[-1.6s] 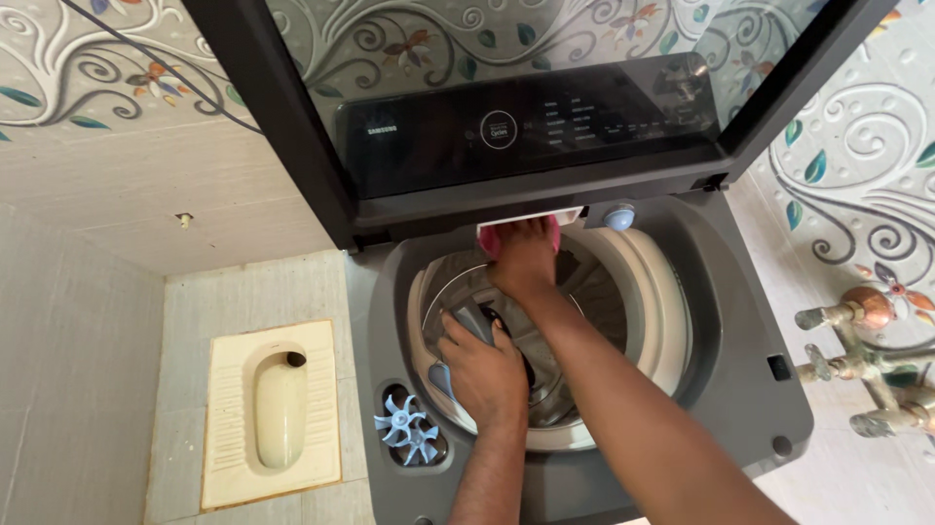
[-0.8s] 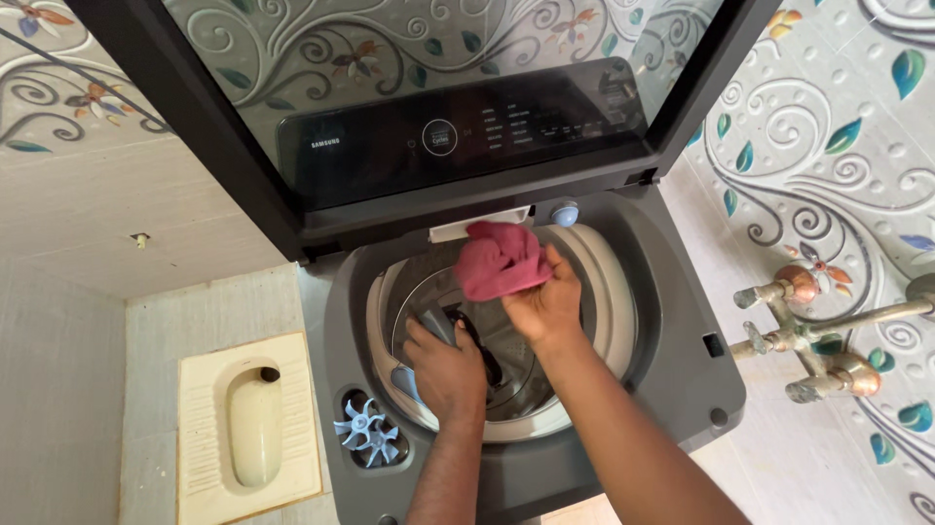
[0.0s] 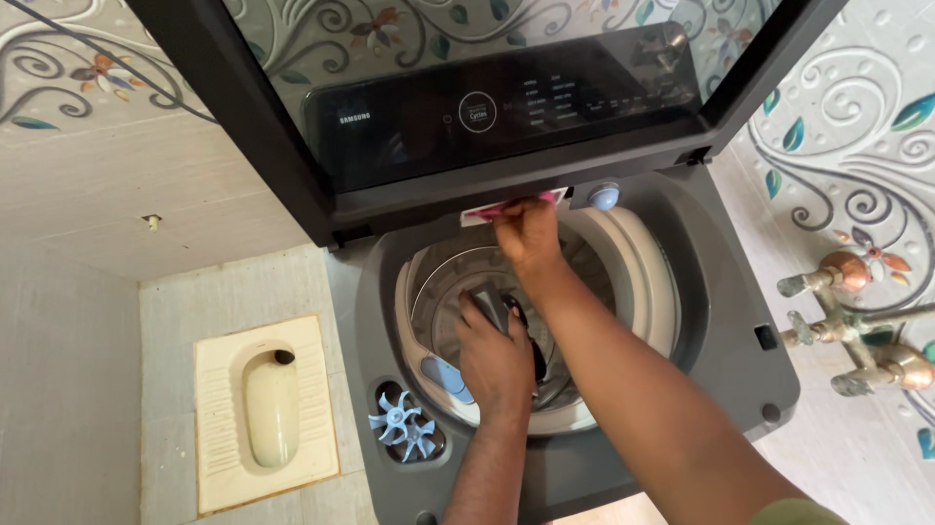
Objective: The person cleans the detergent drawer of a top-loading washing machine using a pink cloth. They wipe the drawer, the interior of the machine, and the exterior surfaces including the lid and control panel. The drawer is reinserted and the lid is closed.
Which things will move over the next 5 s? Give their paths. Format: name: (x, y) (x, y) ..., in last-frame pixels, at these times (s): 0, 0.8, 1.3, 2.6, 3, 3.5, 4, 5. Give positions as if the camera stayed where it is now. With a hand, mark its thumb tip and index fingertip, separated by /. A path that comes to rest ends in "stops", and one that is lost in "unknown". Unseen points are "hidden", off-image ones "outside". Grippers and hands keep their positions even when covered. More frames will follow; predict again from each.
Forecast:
pink cloth: (511, 209) (435, 258) (466, 249) (503, 223) (501, 233) (503, 251) (514, 255) (514, 219)
left hand: (518, 310)/(461, 292) (519, 325)/(476, 303) (523, 332)/(498, 325) (516, 317)/(465, 290) stops
right hand: (512, 206)/(519, 186) (401, 275)/(395, 246) (476, 249)/(485, 223) (553, 195)/(528, 185) (544, 194)/(511, 184) (560, 201)/(517, 205) (553, 223)/(533, 220) (554, 202)/(535, 179)

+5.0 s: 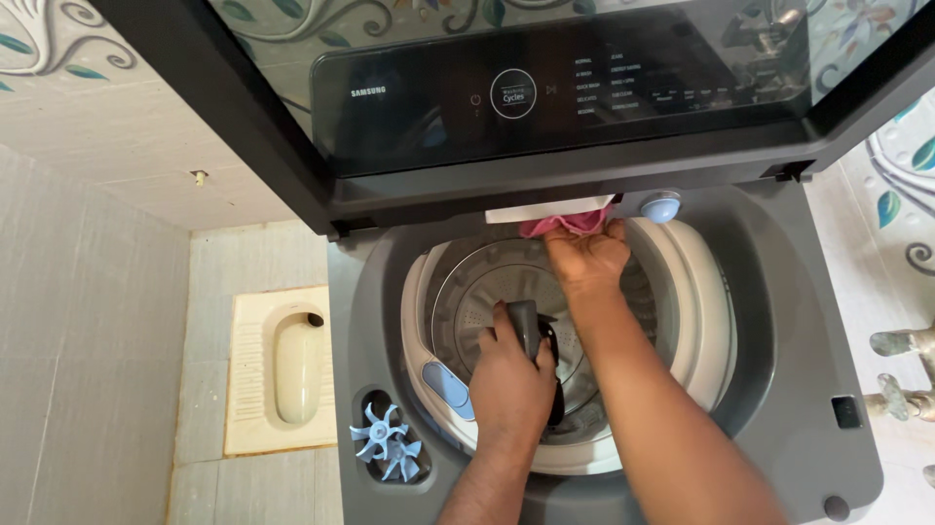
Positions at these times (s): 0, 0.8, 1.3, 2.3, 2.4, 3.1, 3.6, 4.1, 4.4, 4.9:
pink cloth: (565, 223) (521, 232) (516, 239) (772, 419) (762, 448) (782, 499) stops
gray detergent drawer: (538, 344) (535, 347) (531, 348) (556, 371) (565, 381) (571, 437) (564, 438) (538, 460) (557, 446) (538, 436)
blue plastic impeller: (378, 430) (378, 430) (378, 430) (378, 430) (378, 430) (378, 430) (375, 432) (461, 370) (581, 379) (559, 381)
left hand: (547, 342)/(495, 300) (545, 346)/(493, 303) (541, 341)/(485, 306) (560, 348)/(512, 306) (566, 350)/(516, 306) (548, 414)/(514, 360) (540, 404)/(504, 354) (529, 402)/(519, 361) (518, 413)/(496, 355) (516, 405)/(489, 351)
right hand: (616, 211)/(597, 182) (603, 190)/(554, 175) (581, 201)/(539, 187) (830, 372)/(787, 371) (821, 399)/(813, 397) (654, 482)/(653, 452) (361, 452)/(375, 437) (470, 402)/(474, 389) (589, 401)/(598, 391) (560, 392)/(569, 387)

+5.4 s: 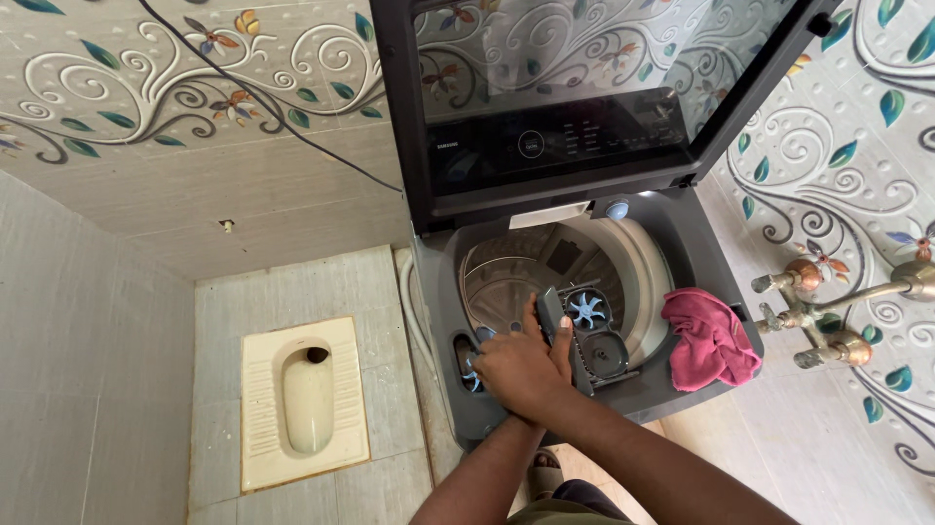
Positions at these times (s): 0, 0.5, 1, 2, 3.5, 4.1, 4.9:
gray detergent drawer: (584, 337) (576, 341) (561, 340) (571, 338) (558, 268) (559, 253) (554, 247)
blue plastic impeller: (586, 311) (578, 315) (566, 311) (570, 311) (535, 259) (536, 248) (530, 243)
blue plastic impeller: (475, 373) (463, 376) (578, 320) (593, 351) (573, 256) (571, 241) (564, 233)
left hand: (570, 327)/(530, 298) (558, 325)/(525, 300) (551, 328)/(522, 304) (552, 322)/(521, 300) (552, 273)/(520, 269) (557, 256)/(520, 258) (556, 252)/(518, 257)
right hand: (482, 376)/(487, 375) (476, 382)/(475, 375) (591, 329)/(598, 323) (655, 320)/(658, 312) (582, 278)/(582, 280) (582, 258)/(583, 258) (580, 251)/(581, 252)

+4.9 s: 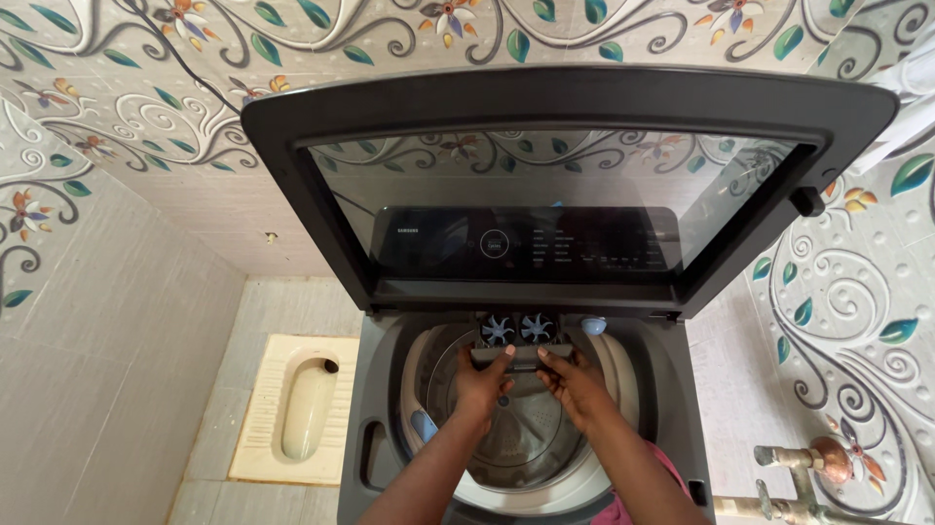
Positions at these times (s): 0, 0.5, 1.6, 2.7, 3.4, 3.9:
right hand: (543, 353)/(557, 348) (544, 353)/(554, 351) (544, 350)/(552, 349) (547, 338)/(549, 347) (550, 328)/(554, 332) (552, 328)/(552, 332)

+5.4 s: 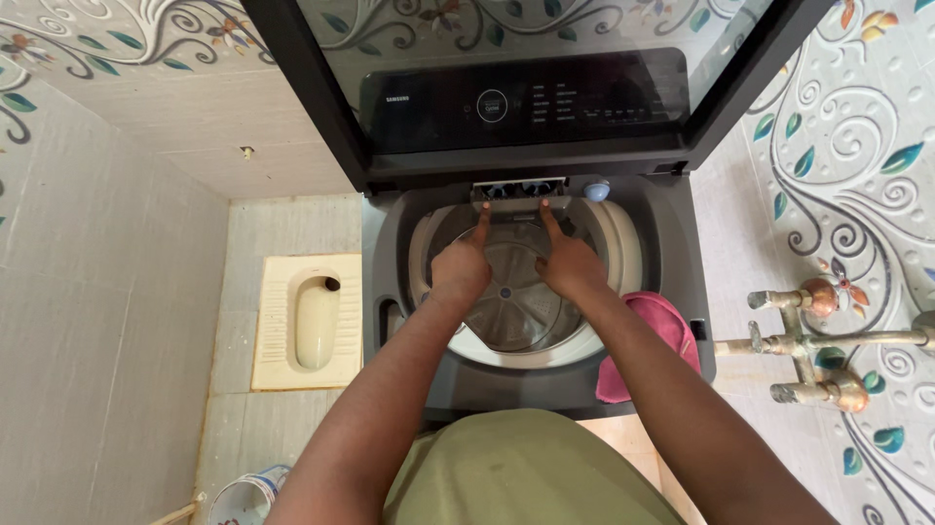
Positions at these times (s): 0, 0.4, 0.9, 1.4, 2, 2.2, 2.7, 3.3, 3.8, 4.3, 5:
pink cloth: (657, 338) (657, 338) (657, 338) (657, 338) (657, 338) (657, 338) (632, 353) (491, 376) (429, 315) (480, 354) (456, 315)
left hand: (476, 265)/(486, 202) (473, 262)/(489, 204) (470, 260)/(488, 200) (471, 254)/(488, 197) (465, 251)/(484, 197) (446, 269)/(470, 213) (415, 289)/(404, 261) (387, 277)/(396, 264) (375, 275)/(393, 268) (390, 291)/(402, 271) (392, 281)/(400, 262)
right hand: (540, 266)/(548, 200) (539, 265)/(547, 200) (541, 260)/(545, 196) (545, 256)/(545, 193) (533, 245)/(558, 190) (588, 278)/(638, 216) (618, 362)/(644, 318) (468, 391)/(478, 352) (394, 340)/(408, 285) (472, 345)/(462, 320) (466, 337)/(450, 325)

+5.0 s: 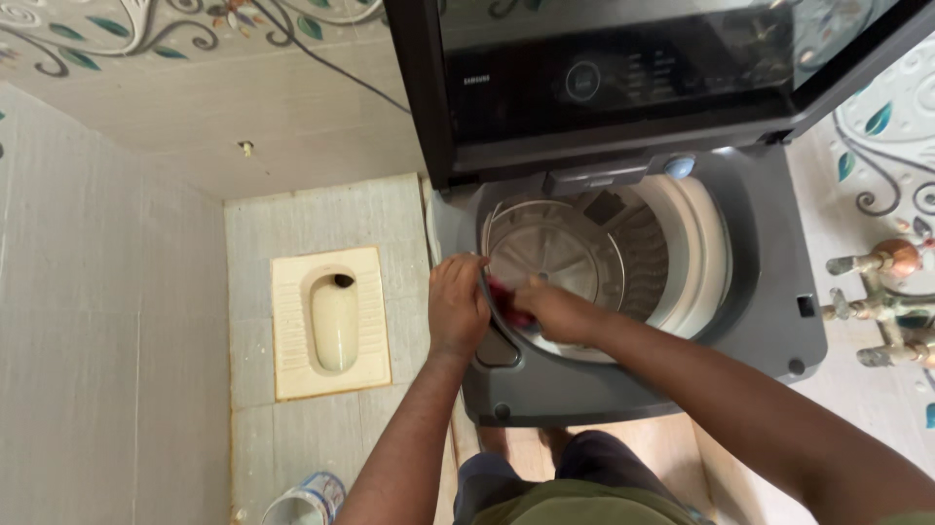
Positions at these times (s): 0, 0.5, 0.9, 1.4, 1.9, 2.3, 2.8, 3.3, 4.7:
pink cloth: (507, 303) (516, 210) (477, 256) (456, 222) (454, 265) (605, 388) outside outside (866, 388)
glass washing machine lid: (636, 55) (636, 55) (636, 55) (636, 55) (636, 55) (636, 55) outside (849, 1) (670, 274)
left hand: (472, 280)/(482, 258) (462, 273)/(455, 247) (457, 271)/(444, 246) (449, 269)/(432, 245) (460, 267)/(429, 245) (475, 220)/(454, 194) outside outside (512, 309)/(488, 367)
right hand: (542, 329)/(524, 318) (532, 215)/(535, 186) (482, 305)/(475, 267) (454, 262)/(459, 206) (495, 303)/(466, 271) (613, 363)/(582, 360) outside outside (773, 303)/(761, 261)

